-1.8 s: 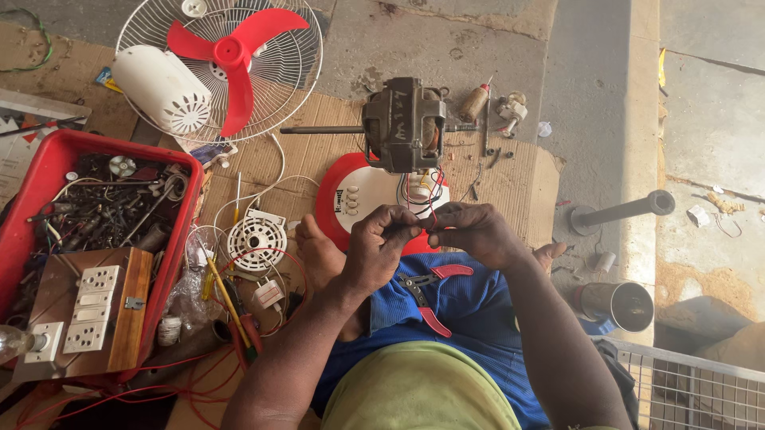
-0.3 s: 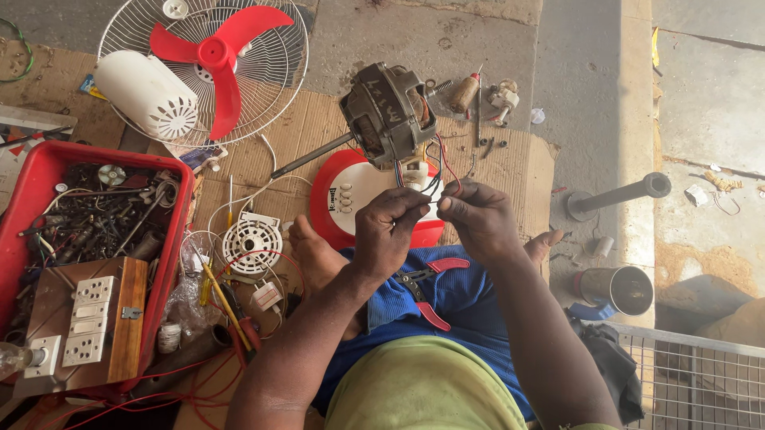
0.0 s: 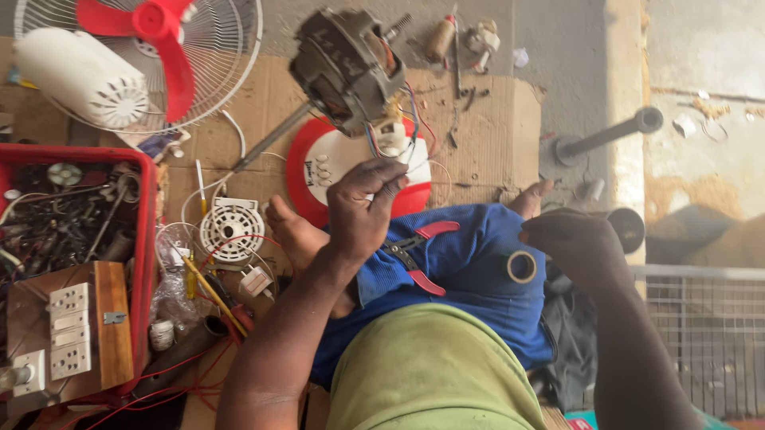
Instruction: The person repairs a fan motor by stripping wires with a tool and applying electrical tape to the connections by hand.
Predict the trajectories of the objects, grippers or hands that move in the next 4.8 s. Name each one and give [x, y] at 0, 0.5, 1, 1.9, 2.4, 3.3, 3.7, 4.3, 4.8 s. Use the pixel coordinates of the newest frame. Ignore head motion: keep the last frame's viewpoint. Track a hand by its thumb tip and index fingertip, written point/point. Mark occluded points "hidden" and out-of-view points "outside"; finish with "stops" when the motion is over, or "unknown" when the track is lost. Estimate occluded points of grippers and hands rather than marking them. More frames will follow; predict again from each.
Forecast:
green electrical tape roll: [521, 266] [499, 240] [441, 207] [489, 207] [488, 188] [409, 203] [393, 212] [393, 214] [388, 225]
grey fan motor with shaft: [347, 69] [362, 75] [393, 100] [395, 93] [387, 101] [399, 109] stops
bunch of thin motor wires: [400, 143] [408, 154] [428, 170] [434, 165] [424, 168] [415, 179] [409, 179] stops
left hand: [404, 177]/[403, 168] [408, 192]/[407, 182] [413, 207]/[418, 189] [423, 201]/[426, 176] [408, 212]/[410, 200] [370, 212]/[374, 202] [371, 209]/[373, 192] [381, 212]/[385, 195] [376, 208]/[380, 203]
right hand: [525, 241]/[524, 228] [501, 264]/[503, 248] [440, 229]/[443, 210] [488, 226]/[487, 216] [491, 205]/[489, 194] [415, 224]/[413, 206] [401, 232]/[398, 217] [403, 233]/[399, 218] [398, 246]/[394, 226]

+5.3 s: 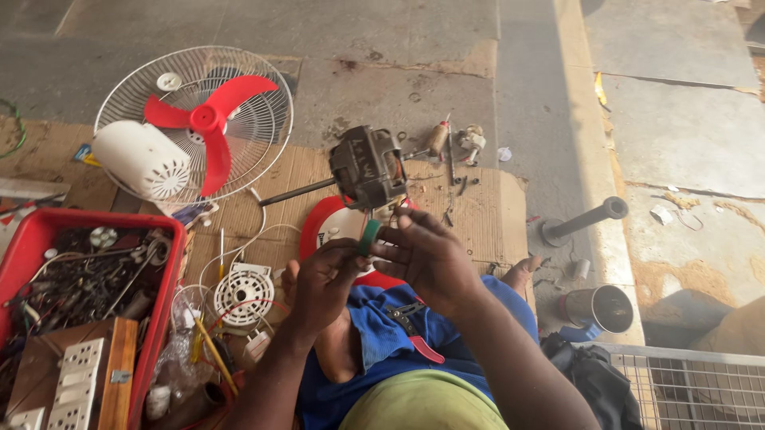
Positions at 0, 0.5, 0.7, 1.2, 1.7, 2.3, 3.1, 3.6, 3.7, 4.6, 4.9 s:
green electrical tape roll: [371, 235] [380, 246] [383, 253] [388, 258] [379, 254] [388, 260] [367, 242] [385, 256] [384, 256] [375, 270] [388, 273]
left hand: [361, 258]/[368, 250] [363, 246]/[362, 262] [367, 250]/[361, 261] [368, 255]/[370, 248] [367, 259]/[373, 255] [372, 260]/[369, 242] [369, 263]/[374, 259] [369, 262]/[362, 244] [370, 260]/[369, 254] [373, 274]/[377, 266] [370, 270]/[374, 262]
right hand: [407, 226]/[397, 217] [373, 273]/[387, 223] [373, 273]/[383, 228] [383, 283]/[386, 266] [414, 258]/[380, 249] [388, 275]/[386, 255] [396, 251]/[380, 239] [385, 272]/[384, 257] [384, 275]/[382, 255] [393, 234]/[379, 224] [395, 239]/[382, 227]

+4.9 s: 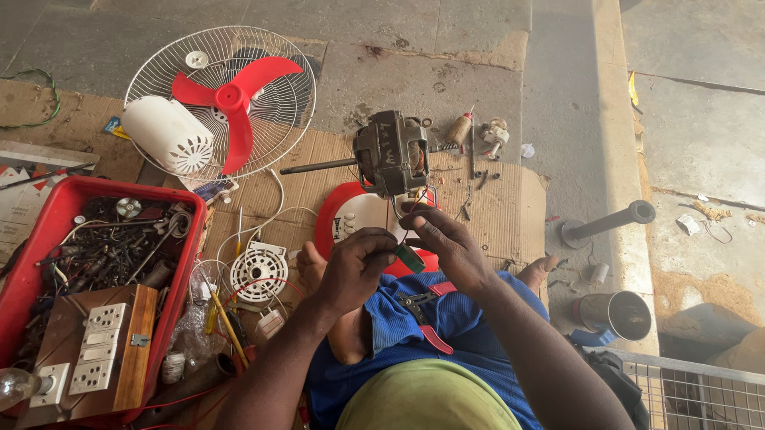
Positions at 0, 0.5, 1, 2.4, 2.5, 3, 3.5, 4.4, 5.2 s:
green electrical tape roll: [409, 257] [404, 260] [388, 222] [393, 229] [389, 223] [413, 241] [410, 253] [405, 227] [415, 244]
left hand: [391, 254]/[395, 245] [380, 247]/[388, 243] [380, 235]/[387, 244] [392, 251]/[387, 251] [385, 238]/[390, 246] [399, 251]/[392, 231] [389, 241]/[387, 233] [388, 217]/[391, 243] [401, 222]/[387, 252]
right hand: [418, 223]/[405, 211] [406, 287]/[413, 247] [414, 251]/[411, 219] [432, 231]/[426, 210] [417, 235]/[419, 213] [410, 265]/[414, 249] [408, 275]/[409, 252] [405, 255]/[422, 228] [431, 204]/[430, 193]

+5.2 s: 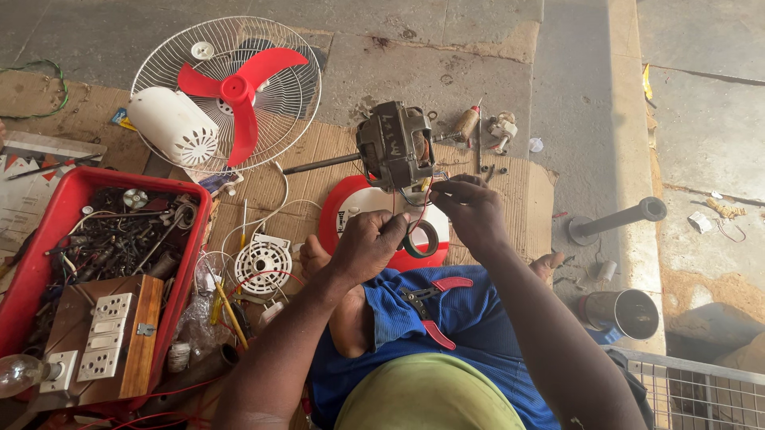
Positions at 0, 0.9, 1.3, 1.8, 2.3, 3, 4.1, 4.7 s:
green electrical tape roll: [420, 239] [415, 250] [398, 220] [414, 238] [410, 238] [414, 241] [399, 219] [403, 247]
grey fan motor with shaft: [396, 146] [395, 147] [395, 152] [395, 149] [396, 149] [396, 153] [381, 157] [381, 154]
bunch of thin motor wires: [415, 204] [415, 213] [413, 204] [414, 207] [414, 207] [415, 210] [397, 205] [401, 207]
left hand: [405, 217]/[392, 247] [395, 236]/[394, 230] [393, 238]/[391, 242] [397, 239]/[397, 226] [390, 237]/[396, 231] [401, 235]/[393, 231] [387, 233]/[384, 243] [386, 225]/[392, 217]
right hand: [437, 199]/[436, 188] [414, 271]/[416, 246] [440, 213]/[433, 209] [412, 260]/[417, 240] [435, 237]/[434, 215] [409, 260]/[415, 239] [402, 245]/[393, 225] [414, 230]/[411, 228]

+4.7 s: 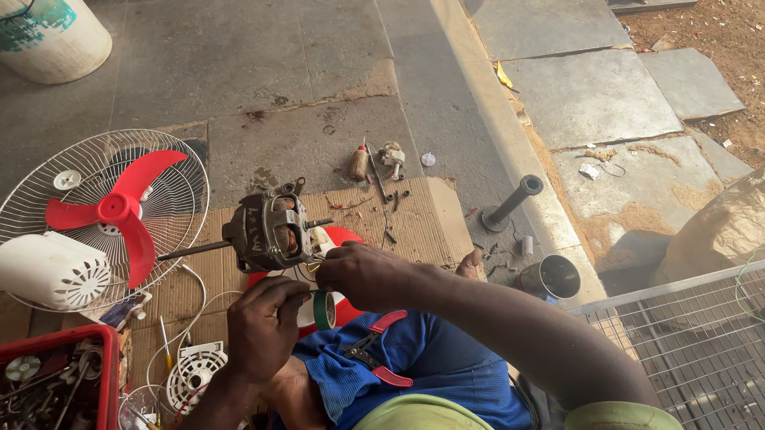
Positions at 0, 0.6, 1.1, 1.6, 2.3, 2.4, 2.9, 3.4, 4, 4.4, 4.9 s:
green electrical tape roll: [323, 309] [293, 297] [335, 311] [344, 310] [329, 274] [338, 291] [315, 295] [315, 280] [330, 295] [325, 318] [311, 288]
grey fan motor with shaft: [269, 231] [273, 233] [268, 235] [291, 220] [292, 219] [290, 217] [287, 221] [292, 220] [285, 226] [284, 226] [276, 229]
bunch of thin motor wires: [307, 272] [313, 273] [312, 275] [334, 258] [333, 259] [328, 264] [326, 266] [332, 264] [324, 271] [322, 268] [321, 261]
left hand: [299, 294]/[302, 286] [297, 289]/[302, 283] [306, 307]/[303, 303] [338, 295]/[343, 285] [318, 276]/[300, 269] [320, 288]/[304, 276] [317, 287]/[322, 281] [311, 281]/[289, 268] [325, 292]/[326, 279] [325, 287]/[333, 297] [334, 341]/[322, 277]
right hand: [327, 289]/[324, 289] [326, 286]/[322, 284] [333, 293]/[329, 290] [357, 283]/[349, 284] [352, 284]/[337, 278] [352, 282]/[341, 277] [355, 279]/[344, 277] [346, 287]/[332, 285] [347, 294]/[338, 289] [344, 288]/[335, 286] [335, 288]/[329, 280]

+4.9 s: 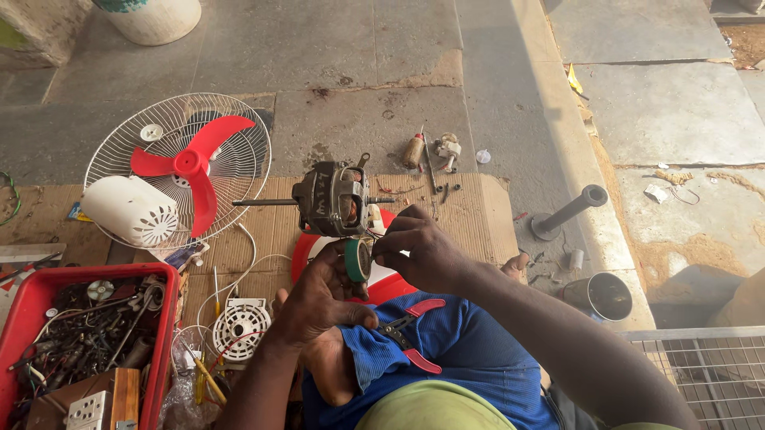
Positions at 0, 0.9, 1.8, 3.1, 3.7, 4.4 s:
green electrical tape roll: [357, 259] [379, 293] [393, 267] hidden hidden hidden
bunch of thin motor wires: [369, 235] [362, 248] [368, 240] [373, 243] [372, 245] [376, 250]
left hand: [373, 313]/[368, 250] [379, 281]/[379, 274] [373, 259]/[377, 258] [385, 265]/[385, 264] [384, 268]/[387, 268] [350, 262]/[345, 256]
right hand: [379, 263]/[374, 255] [378, 275]/[373, 270] [371, 281]/[376, 254] [433, 279]/[439, 266] [393, 265]/[387, 260] [421, 253]/[417, 243]

